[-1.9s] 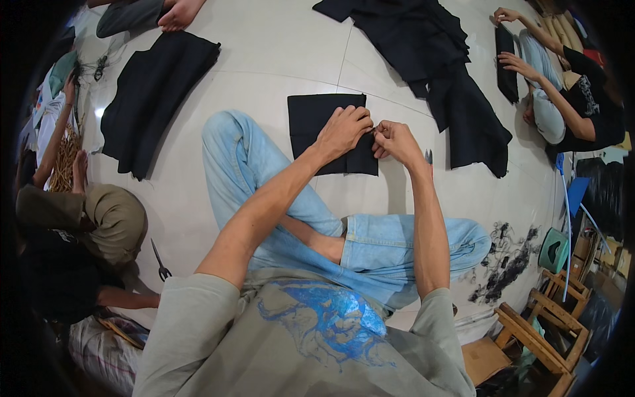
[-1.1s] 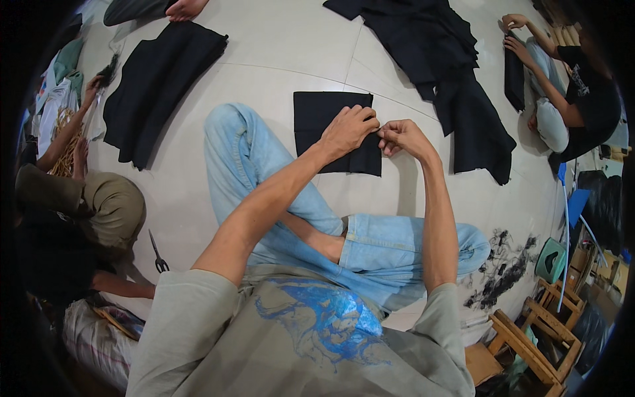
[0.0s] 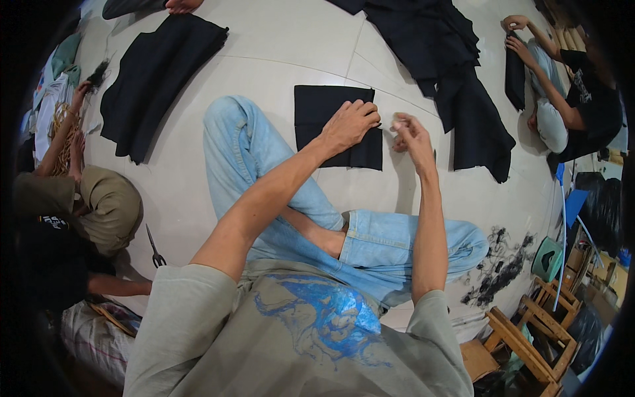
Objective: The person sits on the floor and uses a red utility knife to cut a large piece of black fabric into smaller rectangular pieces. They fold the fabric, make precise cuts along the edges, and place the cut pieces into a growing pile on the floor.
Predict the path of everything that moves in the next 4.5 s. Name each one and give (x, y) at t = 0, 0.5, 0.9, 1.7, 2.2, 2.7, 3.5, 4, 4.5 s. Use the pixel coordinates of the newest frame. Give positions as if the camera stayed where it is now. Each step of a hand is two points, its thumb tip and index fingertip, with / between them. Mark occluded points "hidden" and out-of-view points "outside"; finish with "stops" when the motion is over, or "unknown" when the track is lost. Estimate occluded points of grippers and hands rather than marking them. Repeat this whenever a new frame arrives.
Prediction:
right hand: (397, 122)/(395, 119) (413, 122)/(408, 128) (402, 123)/(399, 127) (384, 127)/(382, 132) (390, 122)/(387, 130) (385, 127)/(384, 128) (391, 125)/(389, 126) (388, 125)/(386, 130) (422, 126)/(418, 127)

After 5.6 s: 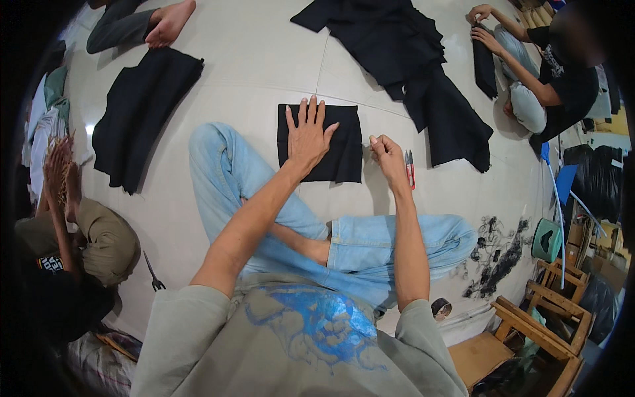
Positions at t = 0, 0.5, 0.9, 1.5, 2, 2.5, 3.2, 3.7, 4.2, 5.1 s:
small black fabric piece: (321, 143) (318, 142) (312, 142) (307, 142) (308, 138) (303, 135) (303, 148) (379, 73) (456, 12) (456, 12)
large black fabric panel: (449, 119) (449, 119) (449, 119) (449, 119) (449, 119) (449, 119) (449, 119) (449, 119) (449, 119) (406, 68)
black thread strands: (367, 146) (391, 145) (358, 156) (363, 153) (523, 229) hidden hidden hidden hidden hidden
left hand: (334, 125)/(322, 102) (333, 125)/(323, 102) (332, 125)/(323, 100) (328, 124)/(324, 101) (327, 119)/(318, 96) (296, 130)/(290, 99) (301, 160)/(287, 133) (441, 42)/(424, 24) unknown
right hand: (371, 139)/(371, 151) (438, 144)/(432, 147) (355, 160)/(365, 166) (385, 135)/(383, 151) (512, 239)/(516, 241) (482, 247)/(486, 252) (493, 247)/(489, 254) (467, 245)/(466, 242) (426, 144)/(450, 135) outside

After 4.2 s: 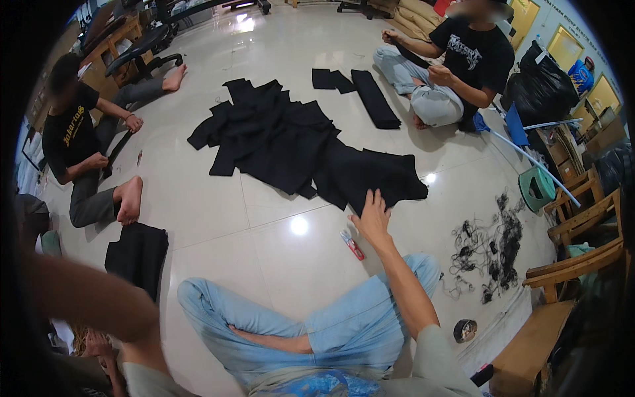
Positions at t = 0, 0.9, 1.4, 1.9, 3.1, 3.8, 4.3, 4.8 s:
large black fabric panel: (369, 177) (257, 198) (230, 248) (243, 240) (116, 200) (130, 225) (215, 271) (160, 297)
left hand: (109, 143)/(89, 71) outside (247, 282)/(205, 262) (262, 275)/(251, 268) (42, 189)/(36, 175) (54, 249)/(49, 249) (193, 301)/(188, 299) (118, 284)/(113, 290)
right hand: (357, 213)/(373, 192) (239, 131)/(251, 127) (311, 236)/(322, 226) (310, 192)/(312, 188) (401, 51)/(375, 41) (371, 67)/(354, 54) (343, 223)/(339, 221) unknown

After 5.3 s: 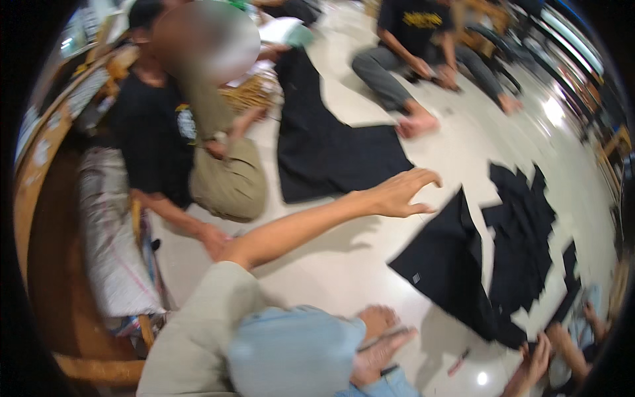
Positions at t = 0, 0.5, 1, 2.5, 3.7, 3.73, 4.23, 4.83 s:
large black fabric panel: (451, 268) (470, 268) (474, 304) (448, 284) (445, 288) (444, 288) (449, 282) (470, 277)
left hand: (428, 207)/(435, 184) (455, 243)/(479, 234) (469, 237)/(474, 237) (422, 220)/(423, 210) (418, 211)/(416, 205) (419, 210)/(416, 204) (422, 209)/(426, 198) (442, 278)/(455, 257)
right hand: (546, 345)/(544, 334) (543, 367)/(538, 360) unknown

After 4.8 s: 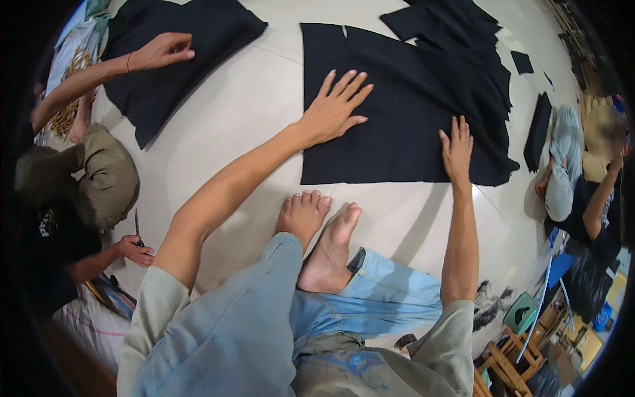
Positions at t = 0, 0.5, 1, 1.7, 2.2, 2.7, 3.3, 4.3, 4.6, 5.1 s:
large black fabric panel: (402, 111) (412, 114) (414, 120) (413, 116) (411, 121) (411, 120) (399, 120) stops
red thread snips: hidden hidden (404, 266) (433, 220) (423, 182) (392, 246) (357, 219) stops
left hand: (364, 122)/(369, 89) (330, 175)/(331, 168) (329, 177)/(341, 164) (327, 174)/(337, 155) (351, 191)/(366, 187) (356, 187)/(365, 186) (360, 191)/(368, 187) stops
right hand: (442, 133)/(453, 119) (396, 276)/(405, 275) (405, 263)/(399, 272) (428, 209)/(428, 208) (425, 168)/(415, 163) (391, 227)/(370, 225) (359, 206)/(343, 215) (356, 203)/(341, 213) stops

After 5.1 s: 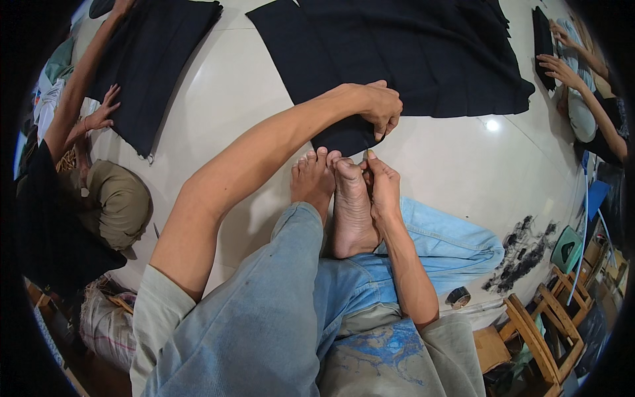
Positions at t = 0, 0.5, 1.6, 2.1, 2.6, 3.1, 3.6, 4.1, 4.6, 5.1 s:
large black fabric panel: (392, 58) (392, 57) (392, 58) (402, 62) (404, 62) (407, 62) (404, 61) (403, 62) (403, 61) (407, 58)
red thread snips: (366, 166) (366, 166) (369, 166) (434, 128) (440, 171) (397, 172) (394, 158) (394, 159) (394, 159) (437, 173)
left hand: (373, 142)/(380, 135) (375, 140)/(382, 133) (377, 142)/(382, 136) (353, 121)/(362, 89) (393, 145)/(413, 155) (403, 138)/(404, 133) (407, 142)/(405, 135) (407, 142)/(404, 136) (406, 142)/(405, 135) (432, 121)/(444, 132)
right hand: (371, 152)/(361, 169) (372, 152)/(363, 170) (374, 160)/(366, 177) (427, 125)/(435, 118) (441, 164)/(427, 178) (404, 159)/(385, 170) (400, 149)/(383, 159) (399, 148)/(384, 159) (398, 149)/(385, 161) (447, 160)/(427, 164)

